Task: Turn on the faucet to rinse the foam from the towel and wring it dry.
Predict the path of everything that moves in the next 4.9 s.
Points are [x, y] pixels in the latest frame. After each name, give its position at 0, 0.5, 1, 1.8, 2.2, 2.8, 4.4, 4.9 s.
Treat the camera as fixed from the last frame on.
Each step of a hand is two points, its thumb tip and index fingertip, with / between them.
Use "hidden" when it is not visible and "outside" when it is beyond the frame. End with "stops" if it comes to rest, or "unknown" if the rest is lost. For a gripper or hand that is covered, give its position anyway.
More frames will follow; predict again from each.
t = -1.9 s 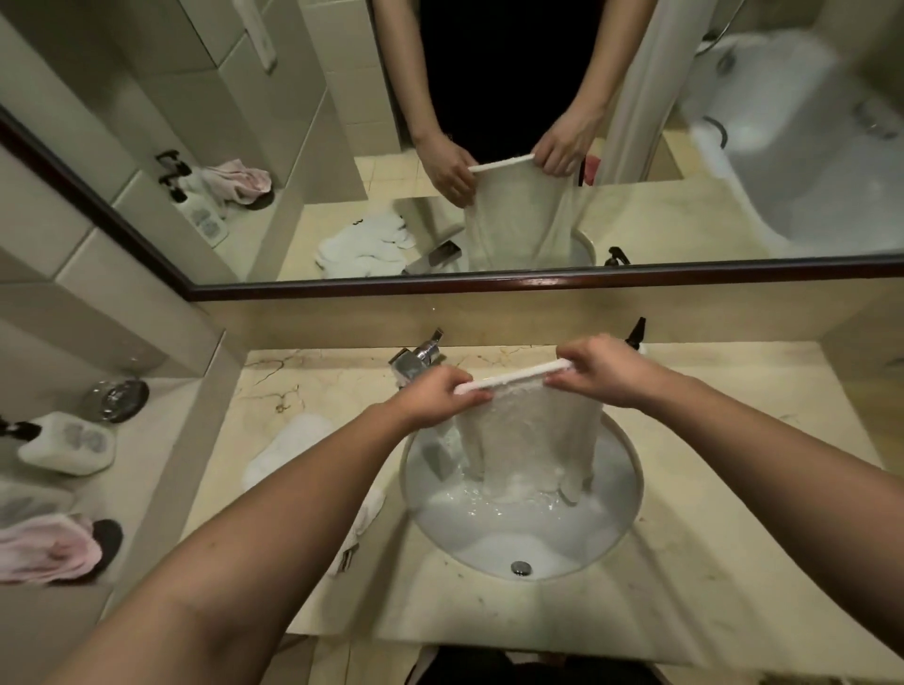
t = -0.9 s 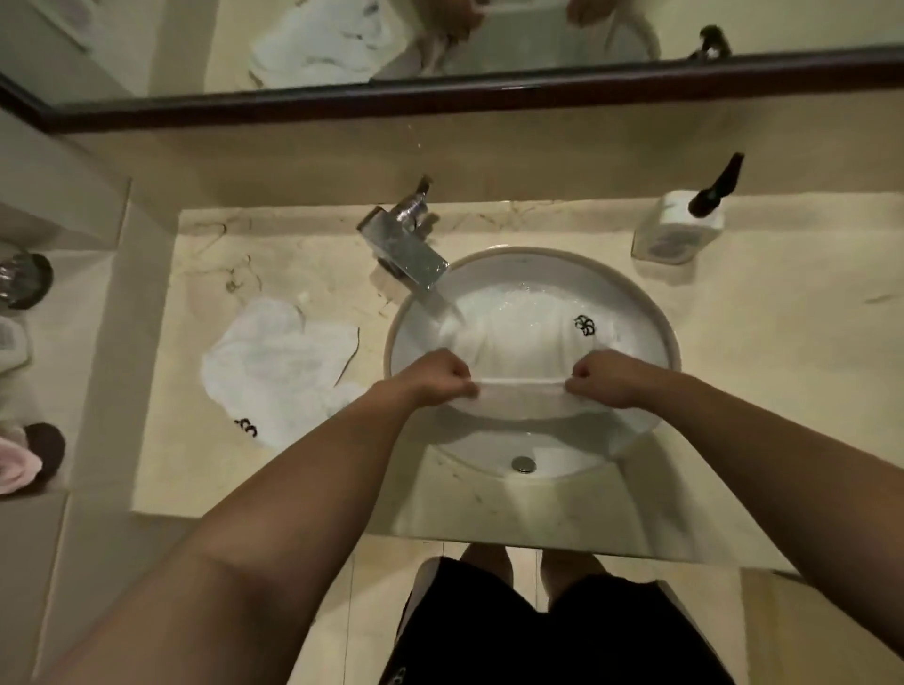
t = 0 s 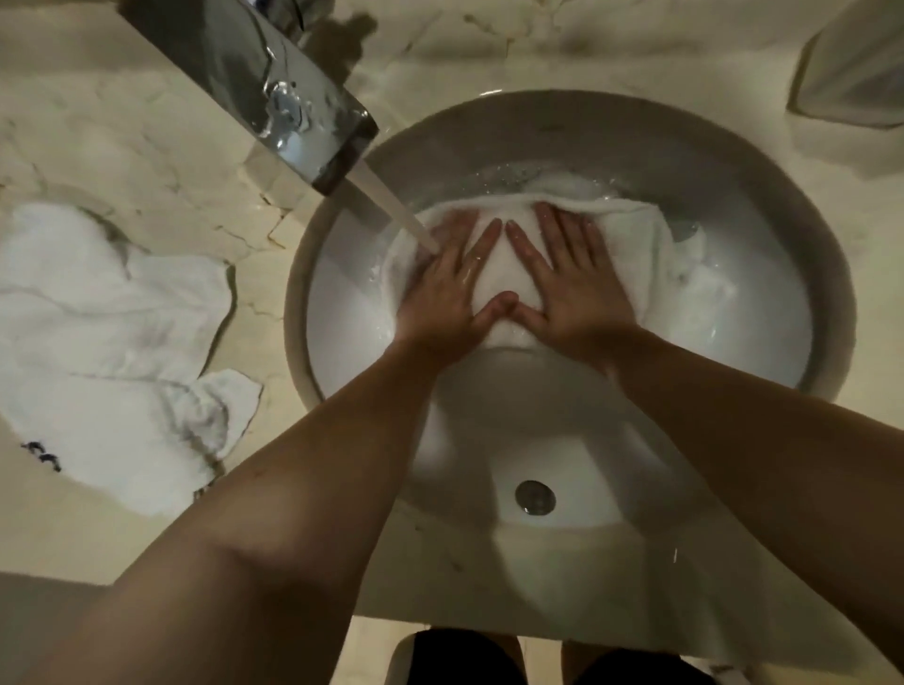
wet white towel with black emblem: [525, 271] [532, 255] [540, 269] [534, 277] [571, 289] [565, 243] [506, 274] [561, 275]
left hand: [510, 288]/[487, 223] [511, 256]/[489, 221] [530, 305]/[512, 236] [514, 214]/[493, 205] [559, 301]/[550, 242] [559, 204]/[521, 215] [462, 239]/[458, 245] [571, 278]/[524, 223]
right hand: [506, 298]/[516, 228] [526, 301]/[527, 278] [543, 312]/[553, 230] [544, 254]/[554, 238] [562, 331]/[603, 235] [574, 236]/[591, 198] [483, 244]/[503, 236] [569, 281]/[630, 220]

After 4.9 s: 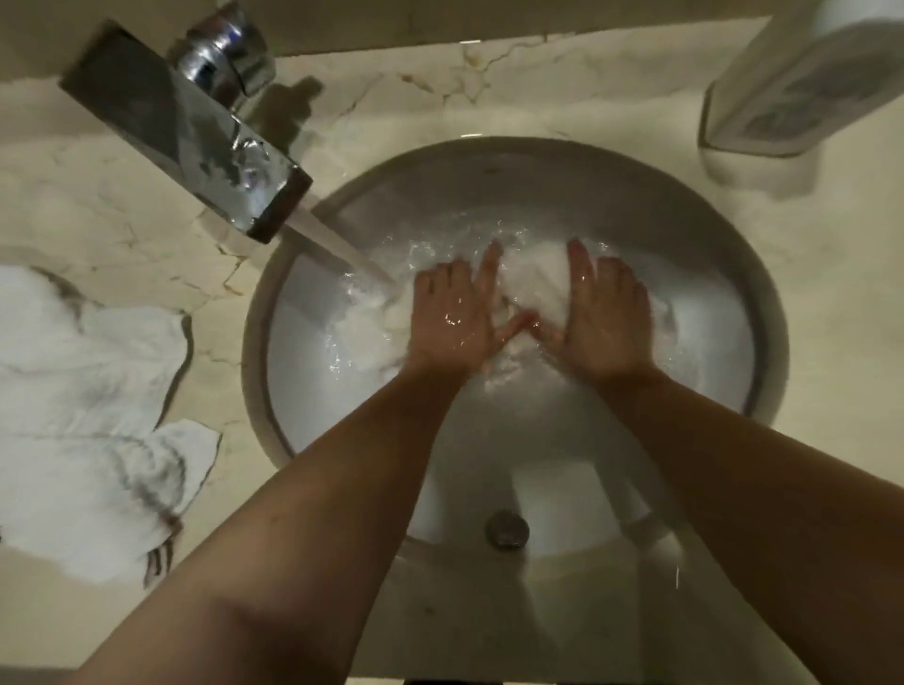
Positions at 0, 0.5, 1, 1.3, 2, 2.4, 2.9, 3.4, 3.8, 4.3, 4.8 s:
wet white towel with black emblem: [520, 304] [515, 300] [503, 354] [474, 331] [416, 318] [426, 330] [460, 355] [493, 642] hidden [530, 502] [494, 356]
chrome faucet handle: [226, 54] [226, 54] [226, 54] [226, 54] [238, 29] [222, 53] stops
left hand: [528, 306]/[481, 257] [506, 234]/[481, 275] [486, 314]/[458, 320] [435, 306]/[420, 312] [344, 277]/[360, 248] [399, 260]/[395, 276] [476, 337]/[437, 324] unknown
right hand: [527, 310]/[579, 248] [536, 268]/[555, 252] [505, 299]/[528, 280] [428, 193]/[428, 200] [292, 6]/outside [418, 240]/[384, 246] [496, 329]/[550, 363] unknown

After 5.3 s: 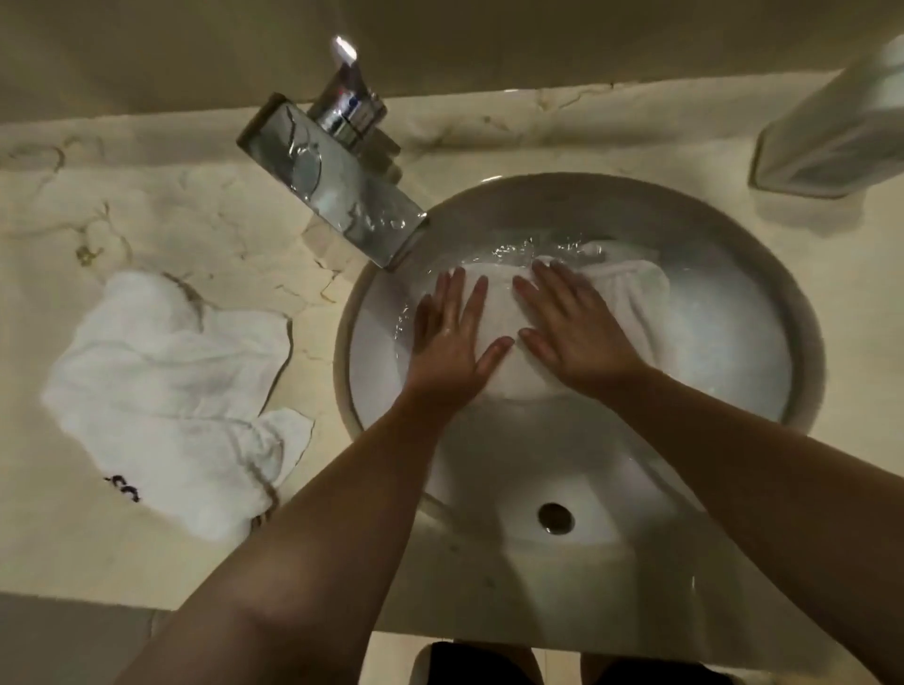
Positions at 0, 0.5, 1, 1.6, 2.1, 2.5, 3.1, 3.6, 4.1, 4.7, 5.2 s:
wet white towel with black emblem: [544, 328] [546, 313] [547, 320] [551, 314] [564, 306] [558, 338] [559, 325] [557, 321] [552, 323] [546, 314] [550, 328]
left hand: [505, 334]/[479, 278] [500, 288]/[483, 275] [501, 284]/[487, 289] [509, 314]/[475, 277] [490, 270]/[482, 295] [477, 303]/[468, 316] [616, 349]/[568, 289] [568, 273]/[557, 279] [613, 348]/[567, 288] [566, 271]/[541, 298] [605, 340]/[569, 280]
right hand: [521, 329]/[524, 281] [515, 290]/[527, 264] [525, 305]/[528, 276] [501, 314]/[514, 275] [504, 289]/[507, 297] [608, 331]/[610, 292] [576, 313]/[607, 275] [587, 282]/[596, 266] [580, 345]/[600, 282] [591, 267]/[599, 276] [576, 337]/[617, 273]

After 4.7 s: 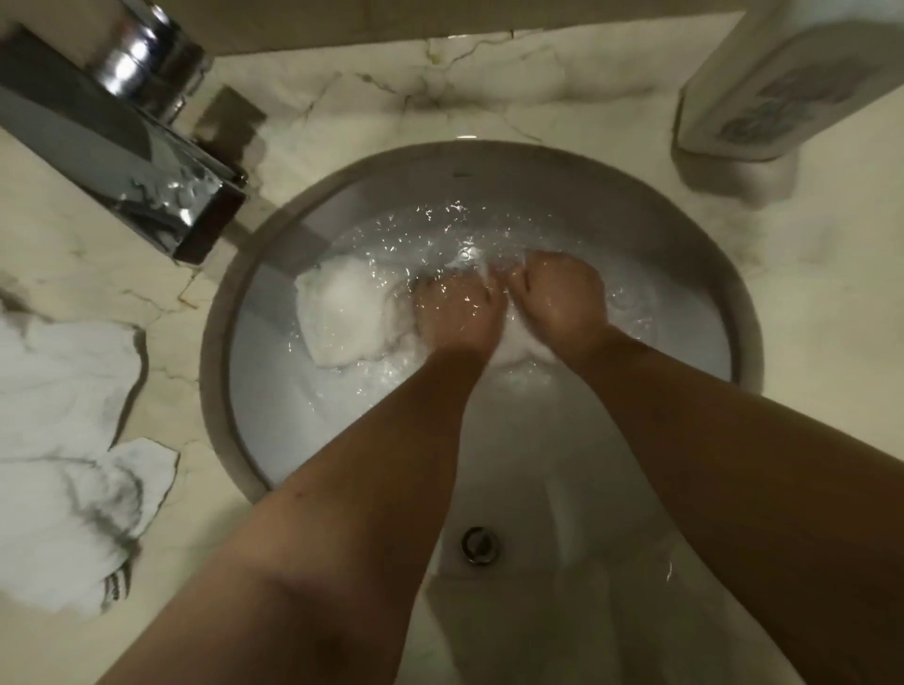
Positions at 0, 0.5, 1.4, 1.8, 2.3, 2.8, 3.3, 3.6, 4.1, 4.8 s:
wet white towel with black emblem: [473, 311] [474, 325] [481, 321] [467, 315] [475, 303] [410, 341] [356, 359] [337, 384] [277, 444] [282, 558]
chrome faucet handle: [148, 59] [148, 59] [148, 59] [148, 59] [148, 59] [148, 59] [136, 31] [127, 31] [137, 35] [137, 35]
left hand: [489, 261]/[469, 293] [532, 337]/[493, 271] [452, 289]/[432, 264] [415, 316]/[372, 271] [383, 272]/[387, 292] [353, 304]/[357, 326] [276, 318]/[335, 336] [288, 352]/[312, 367] [233, 425]/[168, 394] [323, 548]/[351, 469]
right hand: [517, 255]/[529, 266] [503, 334]/[546, 261] [534, 287]/[559, 293] [393, 310]/[417, 256] [407, 268]/[438, 282] [384, 271]/[395, 310] [182, 59]/outside [192, 55]/outside [371, 399]/[365, 412] [322, 550]/[335, 547]

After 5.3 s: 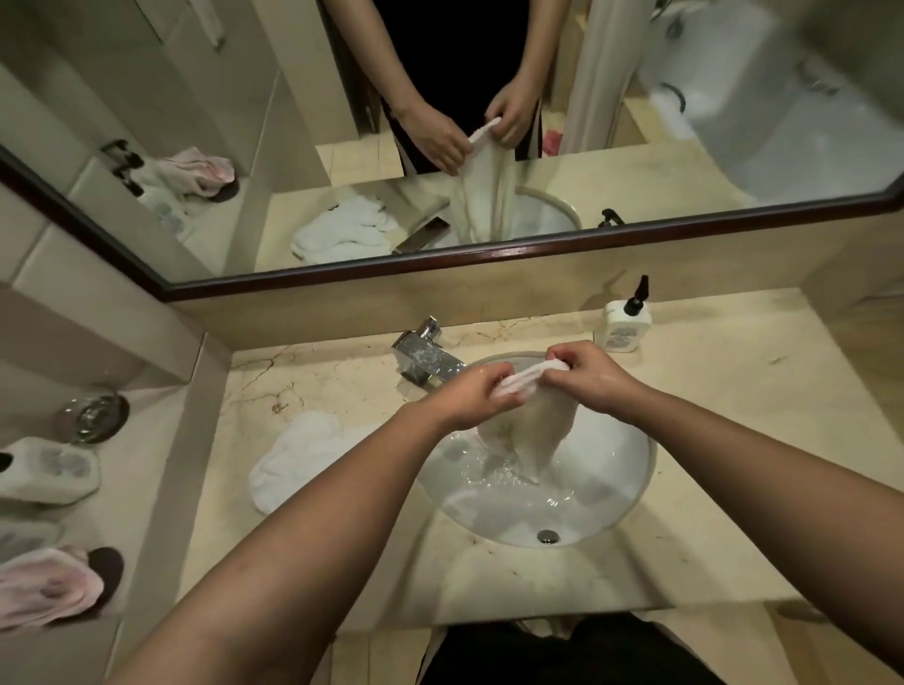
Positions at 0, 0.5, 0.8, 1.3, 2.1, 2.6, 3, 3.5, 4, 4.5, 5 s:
wet white towel with black emblem: [528, 421] [570, 417] [576, 421] [615, 415] [607, 392] [622, 376] [614, 375] [591, 400] [619, 391] [614, 358] [622, 367]
left hand: [526, 395]/[509, 396] [511, 392]/[494, 398] [545, 344]/[534, 361] [577, 398]/[578, 391] [628, 293]/[628, 296] [636, 424]/[578, 402] [573, 399]/[577, 384] [595, 338]/[603, 345] [619, 396]/[598, 379] [601, 431]/[586, 403] [604, 359]/[589, 353]
right hand: [544, 376]/[554, 385] [601, 351]/[628, 360] [560, 389]/[560, 385] [589, 350]/[588, 355] [588, 366]/[582, 356] [622, 310]/[598, 325] [641, 291]/[645, 309] [607, 385]/[578, 332] [598, 361]/[590, 367] [631, 306]/[622, 307] [646, 333]/[615, 333]

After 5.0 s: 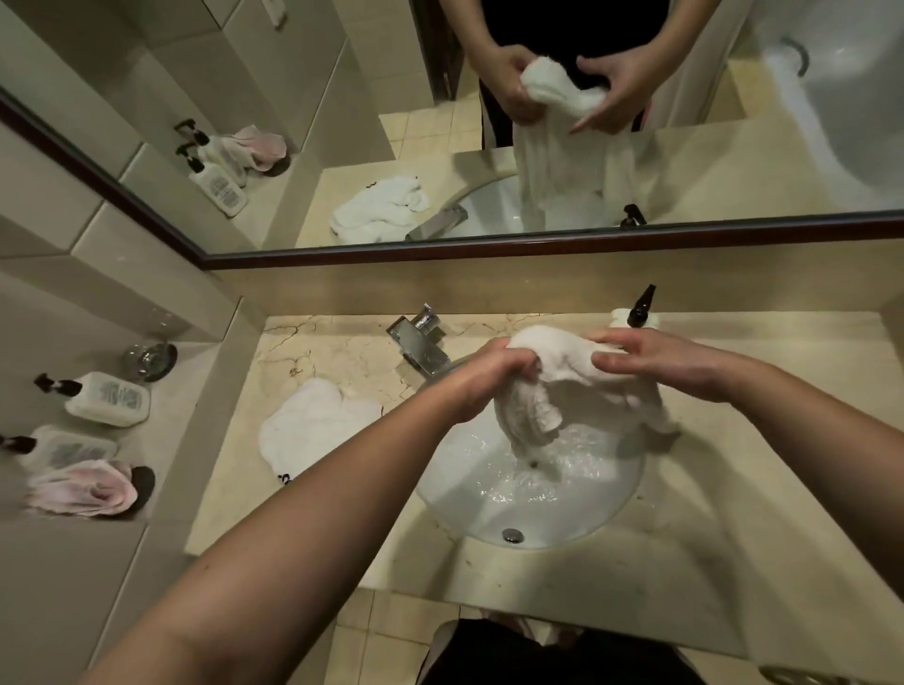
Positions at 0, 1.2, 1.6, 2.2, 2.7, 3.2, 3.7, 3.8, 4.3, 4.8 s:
wet white towel with black emblem: [565, 388] [567, 394] [581, 366] [547, 391] [511, 420] [507, 406] [492, 426] [491, 427] [506, 414] [511, 404]
left hand: [539, 379]/[544, 367] [573, 403]/[578, 373] [571, 368]/[591, 330] [502, 285]/[515, 306] [502, 355]/[496, 373] [466, 311]/[504, 320] [497, 362]/[480, 369] [495, 362]/[475, 367] [475, 336]/[487, 332] [507, 319]/[504, 321]
right hand: [588, 357]/[571, 350] [573, 348]/[567, 351] [601, 276]/[583, 309] [522, 330]/[498, 376] [478, 444]/[485, 414] [496, 391]/[485, 408] [460, 434]/[471, 422] [462, 436]/[473, 422] [481, 414]/[488, 413] [485, 398]/[476, 403]

